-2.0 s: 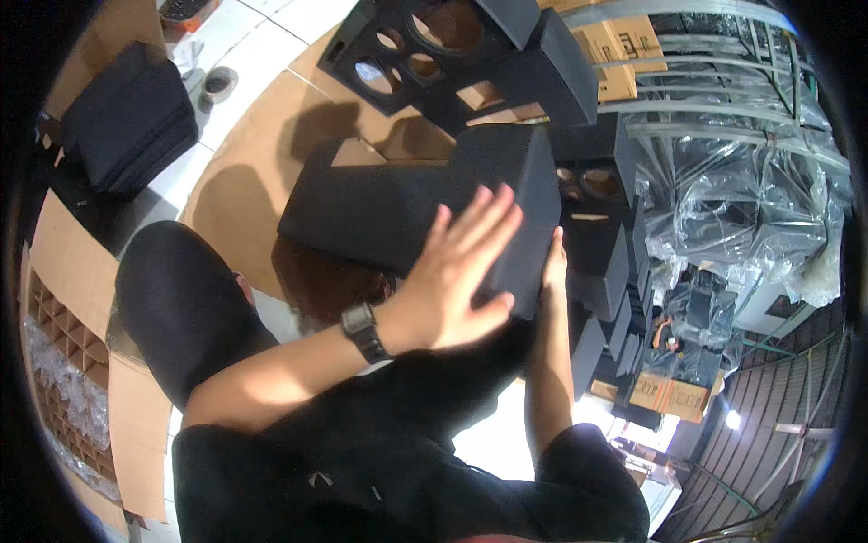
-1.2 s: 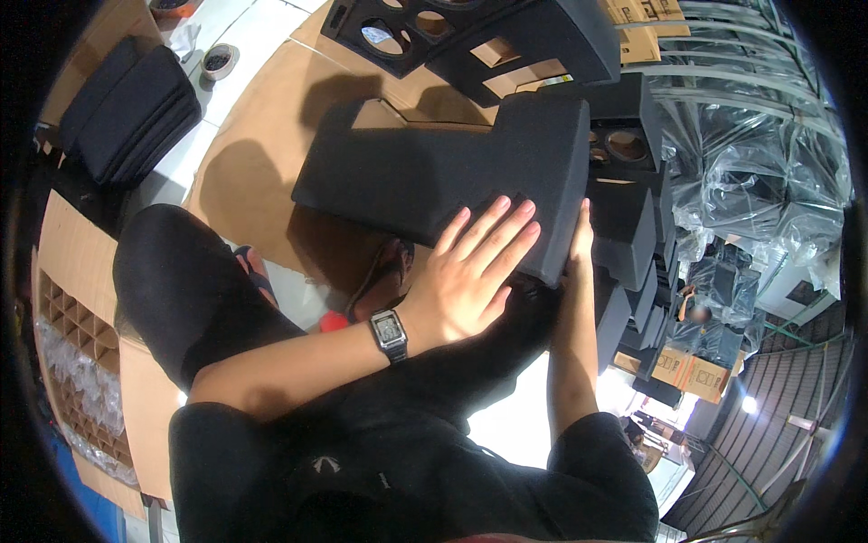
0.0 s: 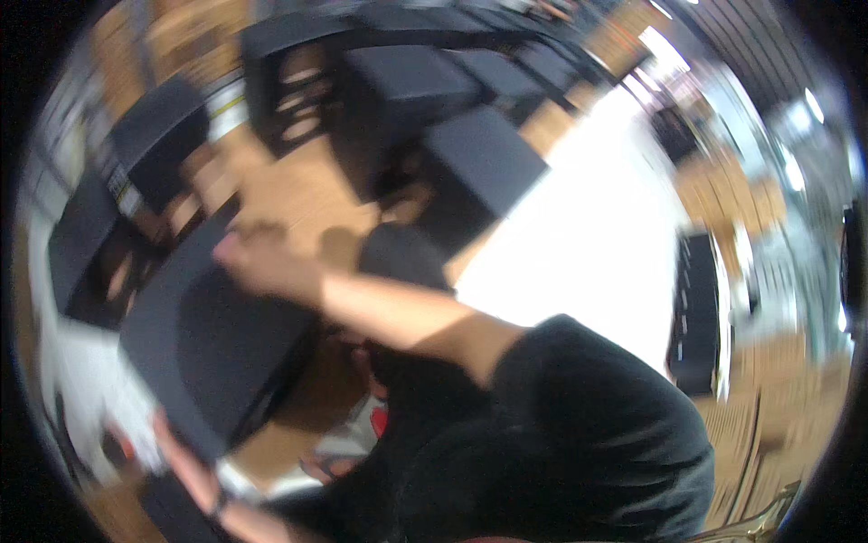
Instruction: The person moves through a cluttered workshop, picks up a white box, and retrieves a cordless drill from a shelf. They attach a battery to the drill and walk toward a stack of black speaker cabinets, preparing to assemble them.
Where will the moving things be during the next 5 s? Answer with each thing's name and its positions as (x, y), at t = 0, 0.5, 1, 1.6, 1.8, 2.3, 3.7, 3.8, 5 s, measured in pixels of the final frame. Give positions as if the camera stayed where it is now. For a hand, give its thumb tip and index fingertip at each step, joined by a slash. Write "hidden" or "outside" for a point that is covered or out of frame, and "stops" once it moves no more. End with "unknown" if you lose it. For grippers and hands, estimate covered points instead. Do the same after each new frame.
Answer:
black speaker cabinet: (217, 339) (198, 373) (208, 366) (206, 356) (206, 356) (206, 356) hidden hidden hidden
left hand: (166, 410)/(164, 395) (139, 403)/(149, 406) (169, 448)/(186, 434) (194, 452)/(166, 454) (114, 434)/(131, 438) (295, 397)/(290, 351) (673, 252)/(657, 258) (672, 252)/(655, 257) (691, 197)/(683, 201)
right hand: (231, 250)/(244, 247) (195, 286)/(213, 263) (223, 306)/(217, 247) (263, 338)/(260, 298) (283, 360)/(281, 355) (636, 452)/(628, 452) (716, 345)/(713, 352) (706, 357)/(701, 365) (715, 279)/(713, 287)

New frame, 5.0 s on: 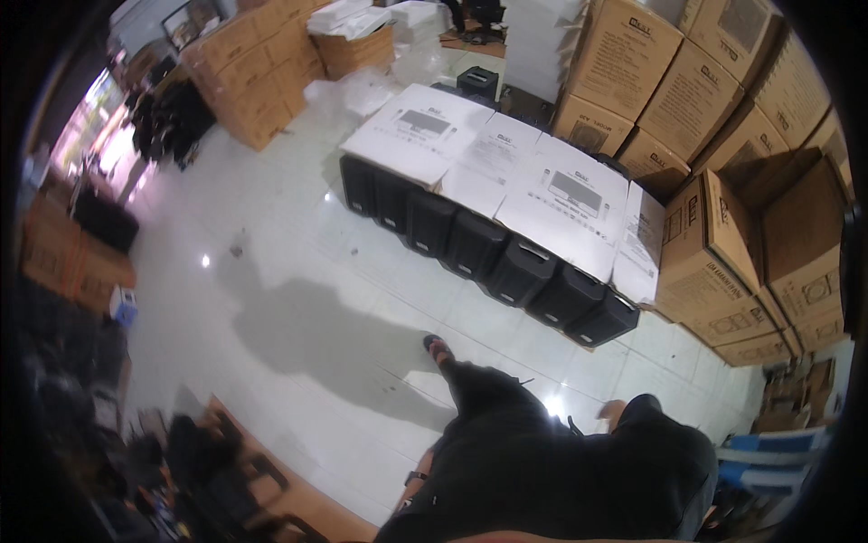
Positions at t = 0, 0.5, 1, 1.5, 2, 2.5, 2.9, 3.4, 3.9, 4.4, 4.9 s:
white foam block: (366, 95) (366, 95) (366, 95) (366, 95) (366, 95) (366, 95) (366, 95) (376, 109) (362, 98) (400, 34) (331, 79)
clear plastic bag: (339, 100) (339, 100) (339, 100) (339, 100) (339, 100) (339, 100) (339, 100) (339, 100) (342, 92) (342, 56) hidden
left hand: (439, 442)/(436, 434) (335, 325)/(322, 321) (274, 251)/(278, 256) (264, 167)/(263, 167) (277, 124)/(276, 132) (305, 86)/(308, 86) (309, 76)/(310, 77) (303, 77)/(298, 78) (306, 75)/(304, 77) (326, 67)/(329, 68) (340, 77)/(344, 81)
right hand: (587, 405)/(594, 402) (308, 172)/(306, 164) (412, 223)/(419, 223) (282, 95)/(285, 95) (352, 162)/(350, 169) (352, 63)/(357, 65) (355, 83)/(367, 87) (387, 111)/(403, 108) (362, 102)/(372, 102) (382, 49)/(403, 42) (303, 79)/(289, 102)

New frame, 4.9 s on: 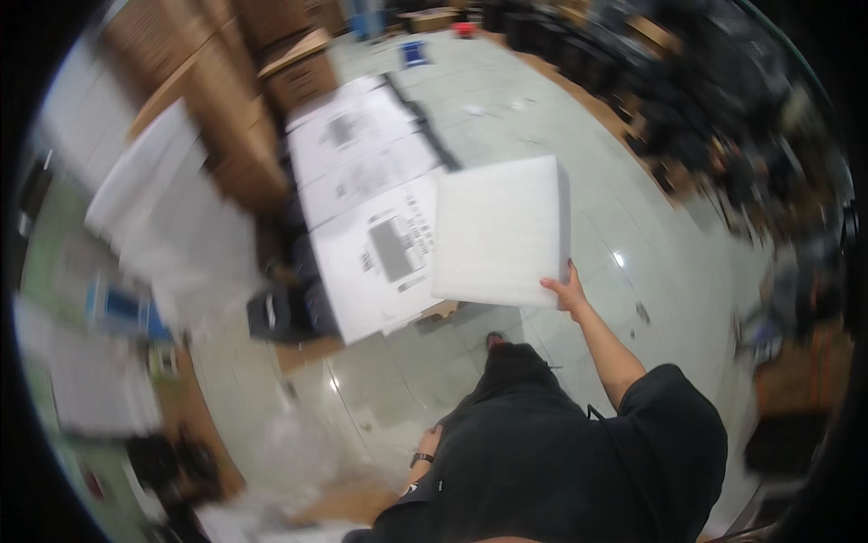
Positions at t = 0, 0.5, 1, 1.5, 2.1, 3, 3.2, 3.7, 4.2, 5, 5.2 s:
white foam block: (499, 232) (640, 344) (617, 207) (636, 219) (576, 117) (509, 76) (506, 74) (490, 64) (490, 64) hidden hidden
left hand: (445, 424)/(437, 429) (490, 360)/(473, 363) (544, 240)/(526, 233) (515, 169)/(504, 179) (504, 80)/(493, 82) (464, 35)/(458, 38) (463, 26)/(457, 29) (445, 23)/(441, 29) (421, 10)/(415, 14) (372, 20)/(374, 26) (353, 21)/(353, 26)
right hand: (544, 285)/(572, 264) (650, 341)/(673, 359) (639, 198)/(658, 211) (633, 174)/(657, 194) (573, 75)/(594, 86) (513, 28)/(519, 40) (508, 28)/(515, 39) (486, 19)/(489, 24) (445, 5)/(447, 8) (380, 10)/(383, 12) (362, 16)/(364, 18)

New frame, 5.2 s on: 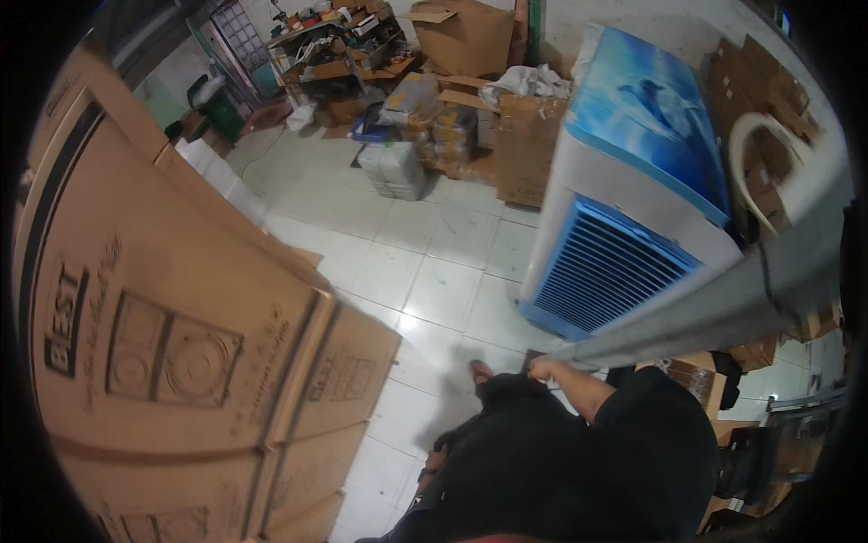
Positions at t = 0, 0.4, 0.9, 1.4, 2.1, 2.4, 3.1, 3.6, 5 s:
left hand: (449, 441)/(440, 447) (398, 333)/(387, 340) (375, 256)/(366, 265) (372, 200)/(357, 209) (315, 191)/(314, 201) (287, 149)/(286, 157) (273, 120)/(271, 126) (268, 108)/(268, 114) (264, 111)/(264, 116)
right hand: (527, 378)/(533, 375) (411, 234)/(413, 229) (521, 276)/(523, 280) (439, 128)/(442, 129) (405, 131)/(409, 134) (361, 107)/(363, 108) (340, 115)/(344, 117) (306, 91)/(313, 91) (300, 88)/(303, 90)

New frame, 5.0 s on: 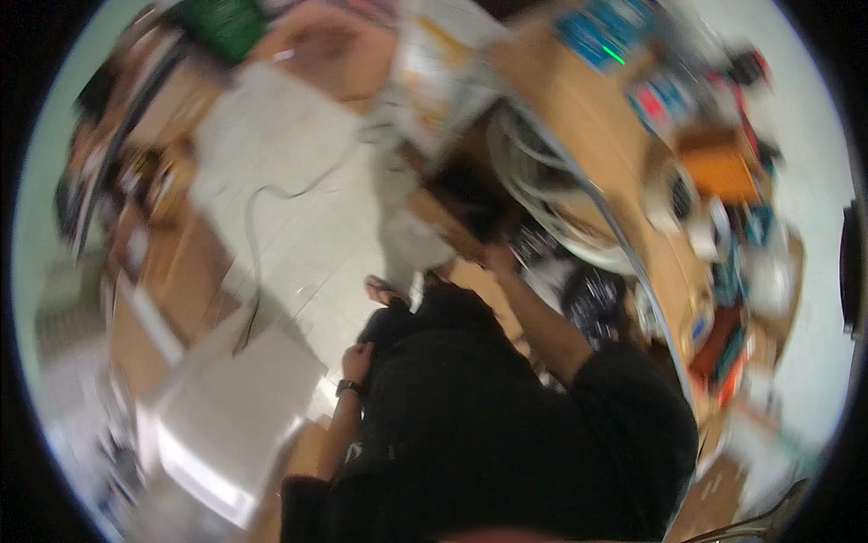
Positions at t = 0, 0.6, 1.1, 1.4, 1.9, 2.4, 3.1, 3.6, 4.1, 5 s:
cardboard box of small black parts: (464, 206) (433, 250) (338, 278) (328, 294) (345, 290) (410, 249) (468, 359) (460, 344) (462, 281) (460, 244)
left hand: (371, 342)/(368, 353) (352, 286)/(340, 271) (275, 344)/(295, 313) (287, 366)/(296, 331) (294, 363)/(302, 334) (319, 258)/(341, 246) (383, 297)/(405, 280) (385, 308)/(410, 312) (399, 262)/(417, 268) (418, 239)/(416, 208)
right hand: (478, 239)/(480, 237) (478, 282)/(479, 266) (434, 277)/(426, 245) (428, 280)/(419, 246) (447, 282)/(437, 249) (478, 270)/(476, 252) (516, 387)/(522, 381) (425, 352)/(442, 320) (623, 508)/(683, 526) (601, 326)/(611, 308)

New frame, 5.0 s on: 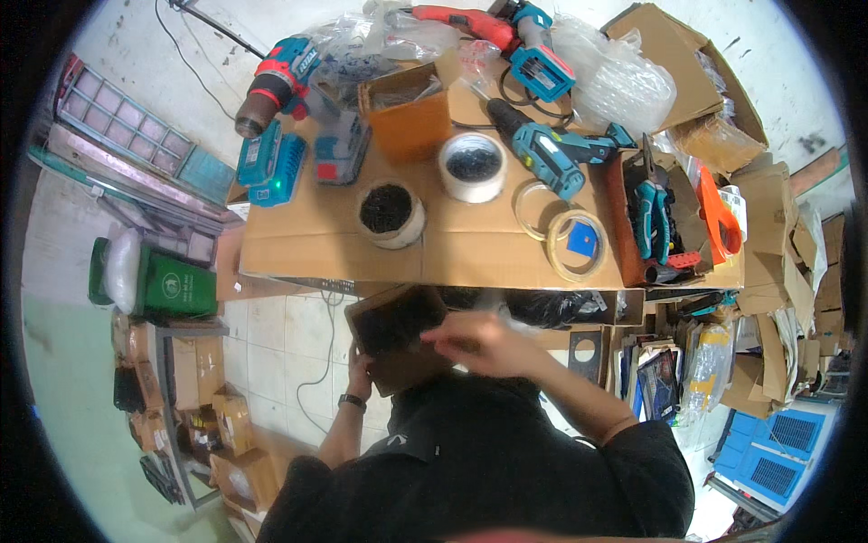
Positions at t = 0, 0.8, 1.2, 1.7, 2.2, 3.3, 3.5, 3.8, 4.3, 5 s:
cardboard box of small black parts: (400, 339) (392, 301) (399, 286) (404, 292) stops
red and teal cordless drill: (292, 88) (292, 88) (320, 77) (235, 83) (598, 430) (712, 462) (693, 455) (679, 446) (644, 442) (665, 459)
left hand: (372, 358)/(360, 337) (367, 284)/(366, 267) (372, 271)/(368, 265) (383, 281)/(372, 270) (376, 278)/(368, 265) (453, 345)/(452, 330) (463, 353)/(462, 340) (493, 353)/(496, 340) (516, 348)/(523, 336) (528, 349)/(532, 339)
right hand: (445, 347)/(430, 332) (316, 144)/(347, 78) (308, 105)/(332, 79) (232, 4)/outside (619, 413)/(633, 398) (701, 441)/(710, 424) (693, 439)/(694, 416) (647, 431)/(657, 416) (611, 436)/(618, 423) (635, 447)/(643, 440)

